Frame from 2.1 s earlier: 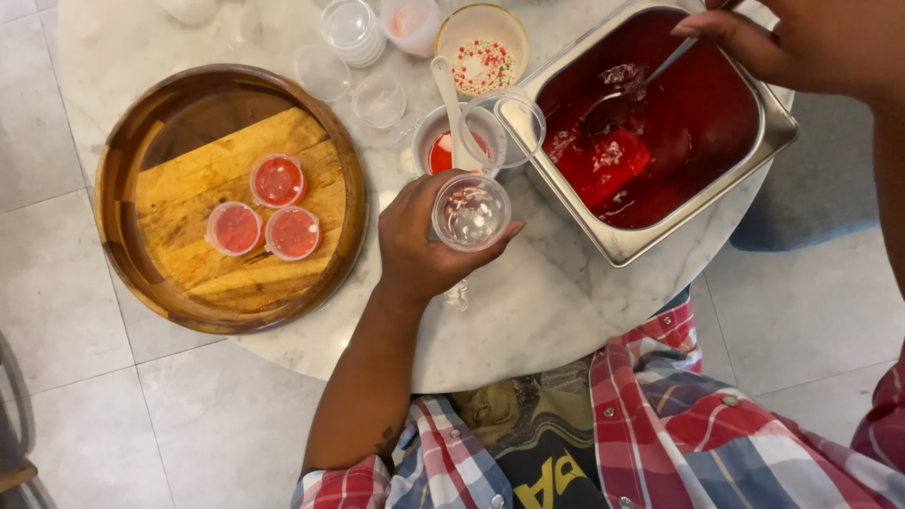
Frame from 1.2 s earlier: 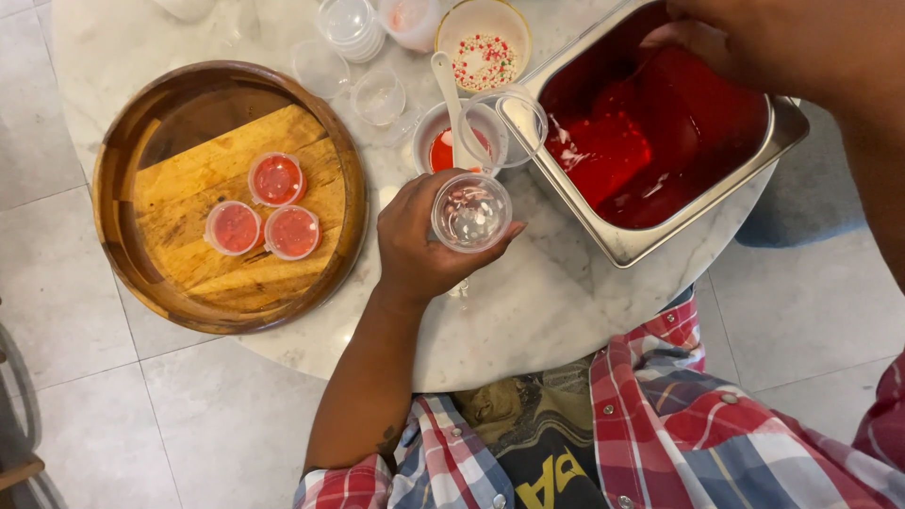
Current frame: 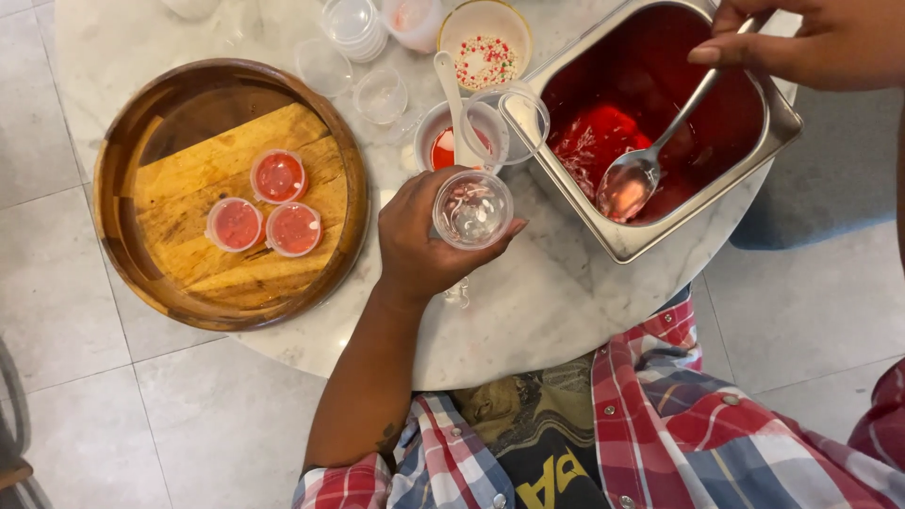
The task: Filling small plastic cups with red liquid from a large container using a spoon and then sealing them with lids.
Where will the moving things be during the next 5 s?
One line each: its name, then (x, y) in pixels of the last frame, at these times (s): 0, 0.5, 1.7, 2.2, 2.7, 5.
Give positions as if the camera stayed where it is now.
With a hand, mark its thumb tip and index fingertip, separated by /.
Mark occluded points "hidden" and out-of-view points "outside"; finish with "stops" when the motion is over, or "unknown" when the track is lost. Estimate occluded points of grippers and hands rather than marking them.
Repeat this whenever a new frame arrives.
long metal spoon: (668, 110) (694, 94) (636, 82) (662, 114) (695, 103) (659, 52)

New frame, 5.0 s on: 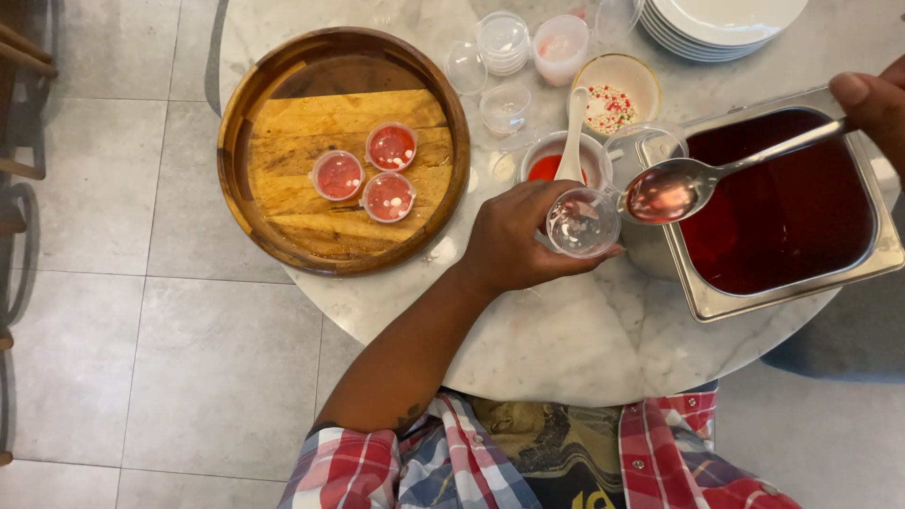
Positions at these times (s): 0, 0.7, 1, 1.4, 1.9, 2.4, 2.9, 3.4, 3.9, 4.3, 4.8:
long metal spoon: (766, 154) (734, 170) (726, 211) (774, 190) outside (806, 173) (782, 188) (754, 205) (795, 204) (820, 199) (796, 166)
right hand: (837, 73)/(868, 122) (838, 129)/(858, 143) (798, 225)/(873, 240) (882, 175)/(856, 202) outside (840, 157)/(902, 165) (798, 140)/(854, 123) (758, 190)/(796, 168) (825, 157)/(847, 167) (858, 149)/(872, 164) unknown

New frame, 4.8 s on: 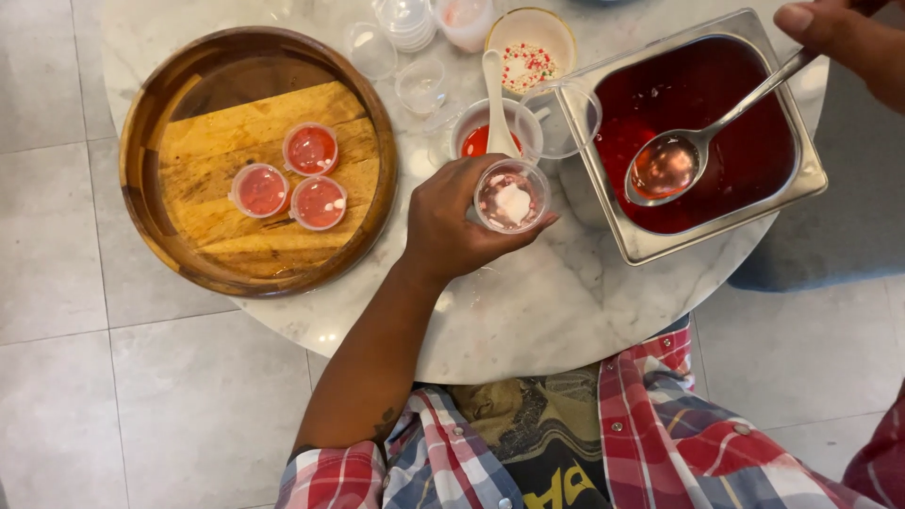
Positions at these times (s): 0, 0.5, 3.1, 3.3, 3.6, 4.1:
long metal spoon: (716, 94) (688, 65) (691, 105) (694, 116) (697, 135) (699, 142)

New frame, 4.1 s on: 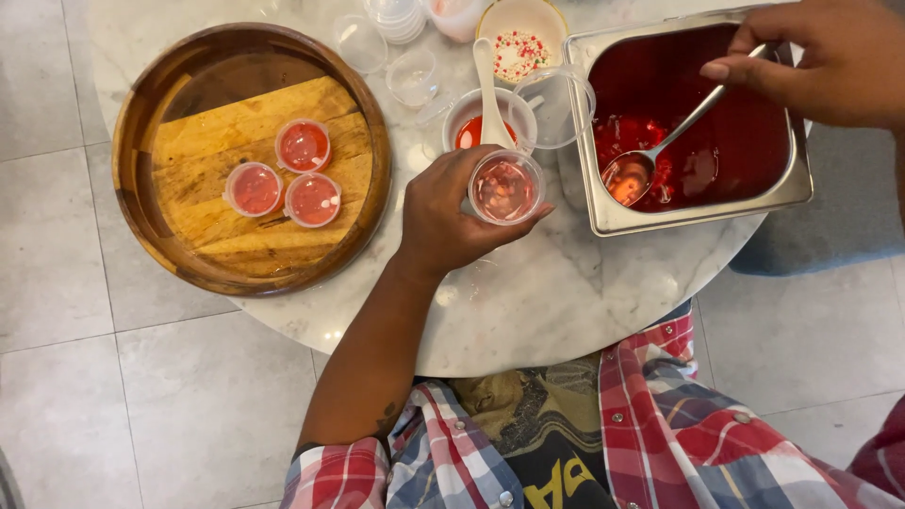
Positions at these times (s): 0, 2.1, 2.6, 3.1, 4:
long metal spoon: (693, 117) (679, 74) (652, 82) stops
right hand: (716, 70)/(741, 73) outside outside/(719, 5) outside/(700, 19) outside/(689, 15)

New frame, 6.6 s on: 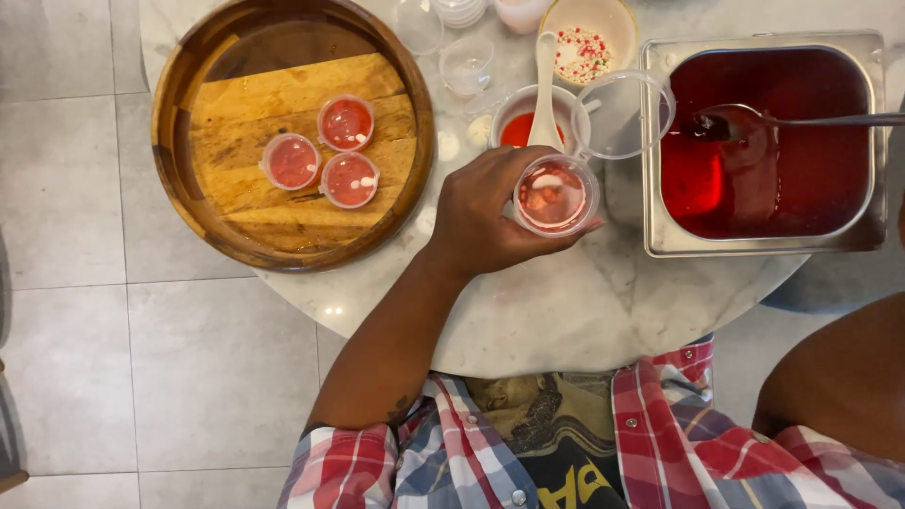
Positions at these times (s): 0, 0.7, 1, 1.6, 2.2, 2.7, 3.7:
long metal spoon: hidden (815, 122) (815, 125) (798, 137) (766, 145) (751, 164) (771, 169)

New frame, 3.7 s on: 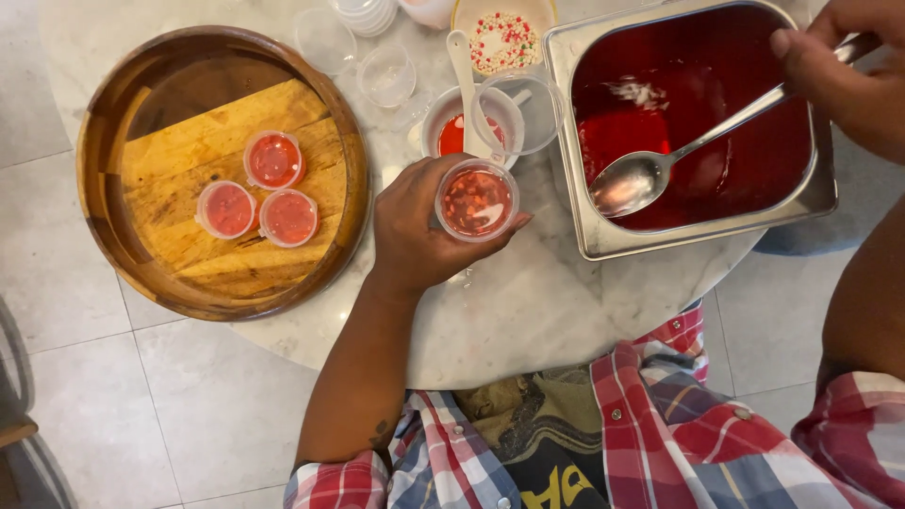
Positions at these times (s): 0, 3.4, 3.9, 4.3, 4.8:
long metal spoon: (724, 127) hidden (787, 83) (765, 77) (743, 73)

